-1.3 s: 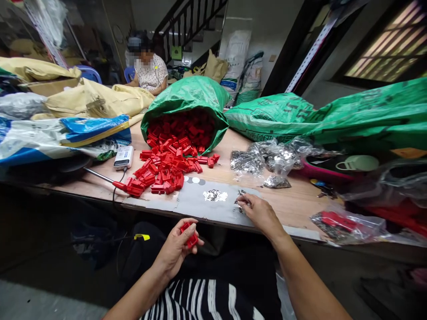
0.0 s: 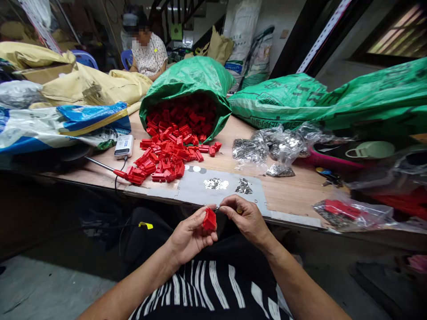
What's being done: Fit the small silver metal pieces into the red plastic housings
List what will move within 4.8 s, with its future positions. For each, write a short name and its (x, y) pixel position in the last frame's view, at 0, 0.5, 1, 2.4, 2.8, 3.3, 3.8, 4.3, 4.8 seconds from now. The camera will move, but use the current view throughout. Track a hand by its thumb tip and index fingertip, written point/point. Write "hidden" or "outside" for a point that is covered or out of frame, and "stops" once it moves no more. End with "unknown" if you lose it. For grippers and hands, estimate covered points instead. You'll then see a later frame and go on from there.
red plastic housing: (209, 221) (210, 223) (209, 223) (213, 224) (212, 226) (200, 212) (199, 211) (201, 209) (203, 210)
small yellow-handled pick tool: hidden hidden hidden (234, 222) (233, 223) (235, 184) (228, 178) (221, 193) (223, 206)
small silver metal piece: hidden hidden hidden hidden hidden hidden (224, 184) (213, 197) (209, 204)
left hand: (206, 212)/(214, 206) (207, 217)/(217, 209) (206, 216)/(216, 207) (215, 231)/(219, 216) (214, 233)/(216, 221) (200, 215)/(198, 197) (202, 214)/(197, 199) (207, 213)/(201, 204) (210, 214)/(208, 205)
right hand: (221, 207)/(222, 208) (222, 217)/(216, 217) (222, 216)/(216, 219) (219, 221)/(220, 215) (220, 227)/(221, 220) (235, 186)/(232, 185) (228, 183)/(227, 183) (214, 195)/(213, 195) (208, 204)/(211, 203)

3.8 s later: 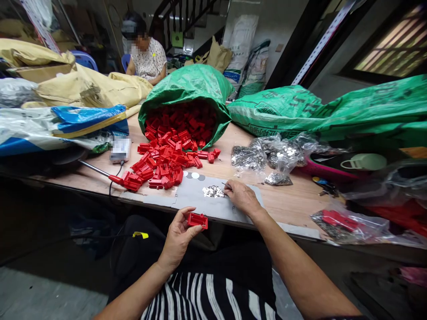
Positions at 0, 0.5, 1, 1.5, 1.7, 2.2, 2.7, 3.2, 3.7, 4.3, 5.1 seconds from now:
red plastic housing: (197, 220) (199, 218) (201, 220) (203, 216) (198, 209) (194, 203) (194, 203) (194, 203) (193, 203) (199, 214) (200, 222)
small yellow-handled pick tool: (226, 186) (220, 202) (222, 216) (225, 217) (218, 208) (208, 210) (205, 209) (204, 208) (201, 208) (210, 215) (211, 218)
small silver metal piece: (223, 191) (211, 205) (208, 213) hidden hidden hidden hidden hidden hidden hidden hidden
left hand: (201, 225)/(195, 208) (206, 223)/(200, 213) (209, 225)/(206, 214) (209, 221)/(204, 210) (204, 215)/(202, 204) (197, 208)/(201, 191) (198, 207)/(200, 195) (198, 208)/(200, 197) (198, 209)/(199, 198) (196, 206)/(196, 211) (197, 214)/(201, 216)
right hand: (226, 191)/(226, 191) (213, 204)/(212, 203) (206, 213)/(209, 212) (214, 213)/(212, 211) (216, 212)/(209, 202) (209, 210)/(204, 207) (208, 209)/(202, 208) (208, 208)/(202, 208) (205, 209)/(201, 209) (211, 222)/(202, 207) (214, 216)/(203, 214)

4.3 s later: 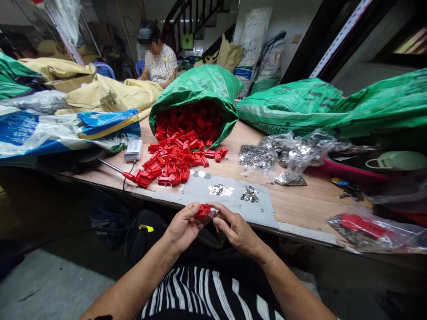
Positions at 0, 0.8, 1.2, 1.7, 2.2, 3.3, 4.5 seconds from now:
red plastic housing: hidden hidden hidden (205, 160) (209, 179) (210, 228) (208, 219)
small yellow-handled pick tool: (214, 212) (215, 215) hidden hidden hidden hidden (233, 206)
left hand: (200, 203)/(200, 207) (202, 210)/(206, 213) (205, 226)/(204, 222) (203, 222)/(201, 225) (207, 218)/(211, 219) (210, 225)/(210, 213) (213, 225)/(206, 211)
right hand: (214, 218)/(206, 204) (217, 213)/(208, 212) (215, 196)/(209, 192) (206, 163)/(208, 161) (215, 177)/(216, 183) (247, 198)/(241, 194) (234, 207)/(232, 207)

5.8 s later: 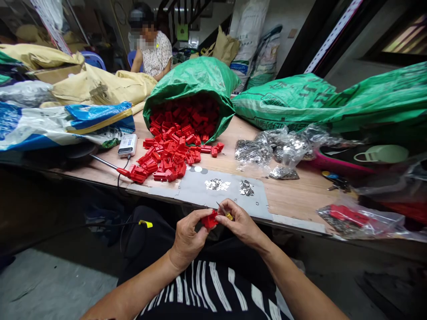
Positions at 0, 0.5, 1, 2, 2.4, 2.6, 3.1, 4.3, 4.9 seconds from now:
red plastic housing: (210, 220) (210, 219) (213, 225) (203, 213) (202, 209) (203, 206) (204, 207) (202, 197) (201, 198)
small yellow-handled pick tool: (225, 213) (226, 213) (226, 216) (227, 182) (232, 186) (229, 195) (220, 208) (212, 203) (210, 203)
small silver metal piece: hidden hidden hidden (223, 185) (226, 189) (217, 200) (212, 209) hidden hidden
left hand: (211, 226)/(214, 212) (213, 224)/(213, 211) (216, 231)/(217, 218) (206, 215)/(199, 207) (202, 207)/(200, 195) (203, 205)/(201, 192) (205, 207)/(203, 193) (207, 203)/(209, 190) (207, 203)/(208, 192)
right hand: (216, 215)/(221, 215) (216, 216)/(220, 214) (221, 223)/(223, 218) (227, 186)/(226, 187) (227, 189)/(226, 189) (220, 198)/(219, 199) (212, 213)/(212, 215) (215, 203)/(210, 202) (213, 203)/(210, 204)

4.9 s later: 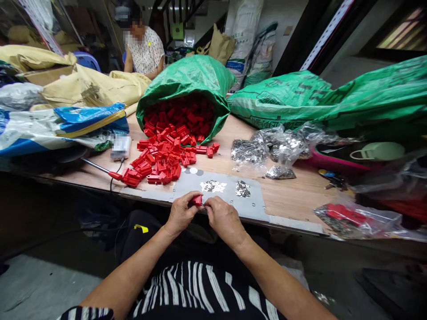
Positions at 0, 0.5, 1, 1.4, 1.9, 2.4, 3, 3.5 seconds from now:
small yellow-handled pick tool: (206, 205) (210, 203) (215, 200) (210, 206) (216, 207) (207, 205) stops
left hand: (203, 206)/(204, 194) (202, 205)/(202, 196) (202, 204)/(196, 194) (194, 199)/(196, 201) (201, 204)/(193, 192) (203, 206)/(204, 193) stops
right hand: (209, 205)/(206, 206) (208, 204)/(205, 206) (216, 200)/(211, 200) (208, 213)/(200, 200) (216, 209)/(212, 207) (210, 206)/(204, 204) stops

